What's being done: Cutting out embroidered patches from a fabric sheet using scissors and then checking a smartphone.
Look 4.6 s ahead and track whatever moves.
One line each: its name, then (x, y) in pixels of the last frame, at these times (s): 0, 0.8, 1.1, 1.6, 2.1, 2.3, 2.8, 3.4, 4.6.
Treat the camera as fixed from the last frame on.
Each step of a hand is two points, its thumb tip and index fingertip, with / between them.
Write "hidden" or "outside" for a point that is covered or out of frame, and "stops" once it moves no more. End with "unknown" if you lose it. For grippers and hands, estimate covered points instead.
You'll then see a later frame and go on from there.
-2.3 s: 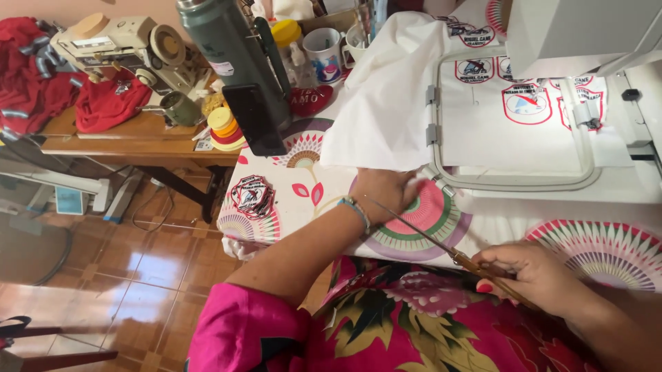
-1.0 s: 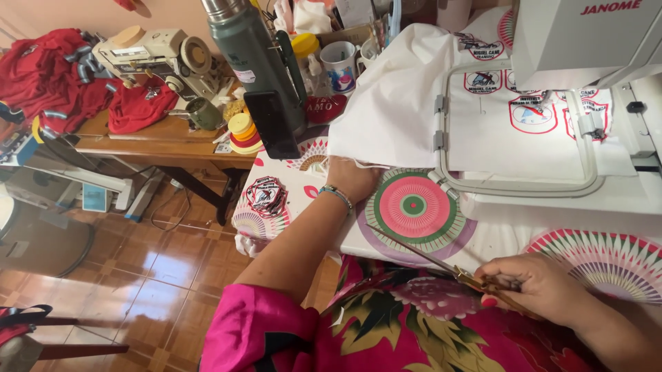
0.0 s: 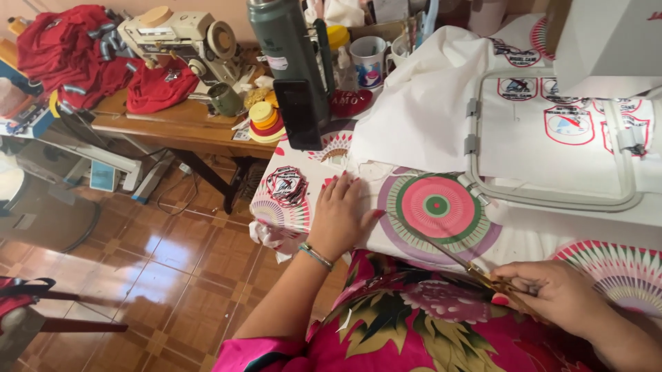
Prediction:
gold-handled scissors: (475, 271) (458, 248) (456, 246) (455, 243) (420, 223) (416, 220) (408, 222) (374, 169) (376, 168)
stack of embroidered patches: (286, 185) (286, 185) (286, 185) (286, 185) (286, 185) (287, 183) (291, 180) (294, 181) (390, 203)
left hand: (380, 211)/(360, 180) (383, 191)/(376, 166) (375, 186)/(368, 178) (360, 190)/(368, 181) (343, 193)/(341, 184) (280, 174)/(260, 158) (305, 190)/(274, 178) (306, 193)/(283, 171) (362, 190)/(367, 179)
right hand: (503, 297)/(494, 275) (490, 276)/(484, 259) (489, 270)/(486, 251) (492, 266)/(492, 245) (465, 249)/(463, 236) (454, 255)/(447, 227) (443, 254)/(424, 230) (390, 201)/(383, 180) (409, 216)/(410, 197)

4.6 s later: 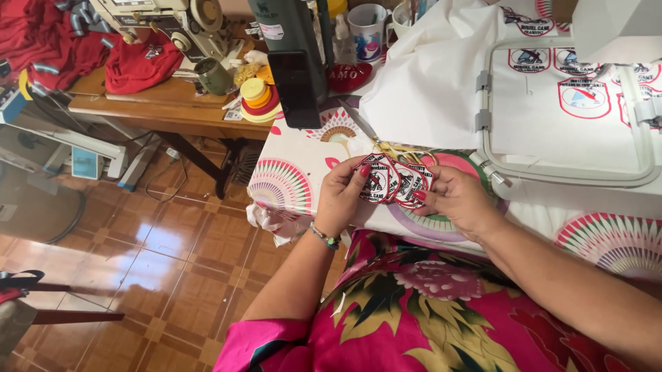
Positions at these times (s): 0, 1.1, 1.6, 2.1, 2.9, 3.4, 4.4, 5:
gold-handled scissors: (381, 145) (381, 145) (381, 145) (381, 145) (381, 145) (386, 151) (478, 223) (494, 235)
stack of embroidered patches: (393, 181) (392, 187) (397, 192) (397, 201) (399, 205) (399, 203) (388, 200) (391, 199)
left hand: (368, 168)/(372, 156) (374, 175)/(375, 166) (378, 179)/(378, 171) (387, 188)/(390, 178) (386, 187)/(389, 177) (385, 185)/(386, 175) (382, 215)/(375, 193) (365, 208)/(371, 199)
right hand: (416, 193)/(416, 174) (413, 207)/(415, 179) (425, 208)/(426, 173) (415, 213)/(406, 203) (425, 199)/(414, 191) (432, 181)/(424, 169) (530, 266)/(520, 234) (535, 273)/(533, 244)

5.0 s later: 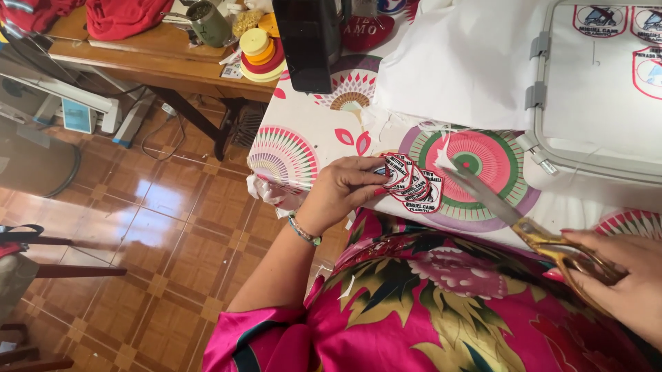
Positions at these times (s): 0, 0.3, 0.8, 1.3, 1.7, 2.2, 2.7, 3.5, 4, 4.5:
gold-handled scissors: (525, 227) (517, 220) (534, 231) (549, 240) (531, 249) (519, 242) (520, 249) (505, 244) stops
embroidered shield patch: (383, 172) (378, 151) (342, 138) stops
embroidered shield patch: hidden (390, 173) (390, 173) (400, 173) (389, 146) (390, 147) (397, 154) (408, 163) (420, 163) (424, 158)
left hand: (380, 189)/(388, 179) (364, 158)/(373, 151) (380, 172)/(364, 149) (409, 192)/(382, 166) (403, 154)/(402, 156) (398, 155)/(415, 150) (405, 164)/(420, 173) (403, 169)/(407, 177) (404, 170)/(419, 165) (404, 168)/(411, 170)
right hand: (564, 269)/(564, 237) (552, 257)/(547, 233) (576, 288)/(542, 257) (593, 306)/(536, 265) (572, 293)/(513, 272) (551, 277)/(504, 264) (551, 279)/(505, 275) (533, 275)/(541, 235) (537, 268)/(539, 238) (546, 258)/(547, 234)

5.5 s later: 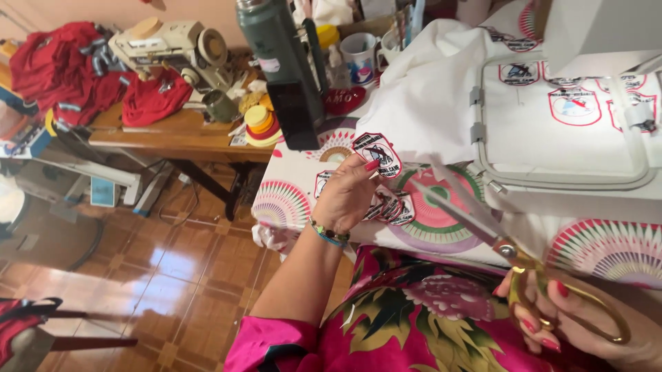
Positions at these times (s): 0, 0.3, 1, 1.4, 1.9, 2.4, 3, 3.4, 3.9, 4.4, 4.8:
gold-handled scissors: (507, 248) (495, 241) (493, 234) (484, 239) (490, 241) (492, 237) (495, 241) (500, 241) (480, 249) stops
embroidered shield patch: (378, 155) (411, 164) (417, 163) (298, 178) (306, 181) stops
embroidered shield patch: hidden hidden hidden (362, 201) (365, 202) (353, 201) (340, 189) (331, 181) stops
left hand: (377, 164)/(375, 166) (405, 172)/(409, 161) (403, 174)/(402, 169) (291, 177)/(294, 175) (376, 224)/(358, 182) (339, 192)/(338, 180) (379, 199)/(363, 183) (378, 198)/(373, 190) (366, 190)/(366, 179) (371, 191)/(378, 180) (365, 188)/(373, 178)
right hand: (549, 284)/(497, 295) (534, 268)/(491, 288) (514, 269)/(496, 279) (511, 277)/(492, 278) (523, 282)/(512, 249) (519, 280)/(509, 251) (531, 285)/(518, 250) (532, 268)/(518, 248) (507, 280)/(490, 287) (507, 279)/(485, 287) (507, 278)/(497, 294)

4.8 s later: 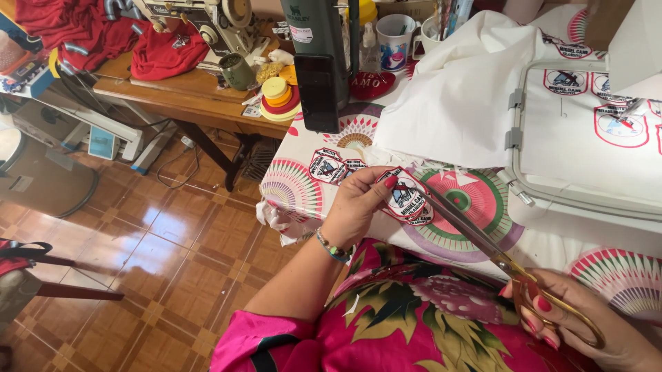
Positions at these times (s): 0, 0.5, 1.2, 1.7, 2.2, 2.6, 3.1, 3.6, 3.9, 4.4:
gold-handled scissors: (503, 261) (501, 265) (517, 268) (523, 263) (518, 262) (522, 263) (487, 265) (489, 265) (490, 264) (490, 259)
embroidered shield patch: (403, 194) (407, 197) (324, 146) (331, 160) hidden hidden hidden hidden hidden hidden
embroidered shield patch: hidden hidden (401, 201) (405, 200) (331, 157) (338, 164) stops
embroidered shield patch: hidden hidden (420, 202) (420, 202) (420, 202) (420, 198) (449, 207) (437, 217) (437, 215) (437, 211)
left hand: (391, 181)/(400, 172) (399, 185)/(408, 174) (329, 150)/(325, 132) (420, 212)/(390, 183) (339, 157)/(332, 141) (427, 215)/(401, 186) (427, 212)/(433, 213) (413, 214)/(421, 207) (411, 213)/(420, 206) (413, 207)/(422, 206)
right hand: (530, 297)/(512, 310) (521, 301)/(502, 297) (537, 321)/(524, 286) (533, 309)/(523, 286) (530, 312)/(519, 290) (535, 320)/(524, 287) (522, 285)/(522, 256) (527, 288)/(530, 256) (525, 283)/(527, 254) (526, 274)/(527, 256)

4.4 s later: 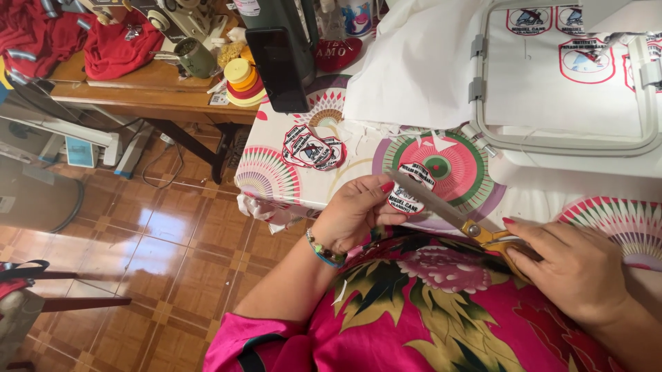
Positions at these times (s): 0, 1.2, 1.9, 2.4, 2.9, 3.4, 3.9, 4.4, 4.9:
gold-handled scissors: (474, 229) (471, 230) (474, 232) (470, 234) (489, 230) (505, 218) (502, 225) stops
stack of embroidered patches: (387, 180) (387, 180) (387, 180) (387, 180) (387, 180) (325, 150) (292, 159) (285, 155) (283, 153)
embroidered shield patch: (411, 189) (366, 151) (368, 155) (372, 158) (306, 139) hidden hidden hidden hidden
left hand: (389, 186)/(399, 184) (354, 167)/(354, 159) (354, 171)/(357, 163) (356, 171)/(359, 162) (293, 146)/(289, 130) (359, 161)/(330, 124) (316, 167)/(290, 128) (316, 164)/(284, 124) (319, 163)/(299, 125)
right hand: (511, 240)/(511, 223) (495, 265)/(476, 261) (497, 275)/(478, 261) (492, 281)/(476, 260) (515, 274)/(510, 240) (527, 275)/(523, 232) stops

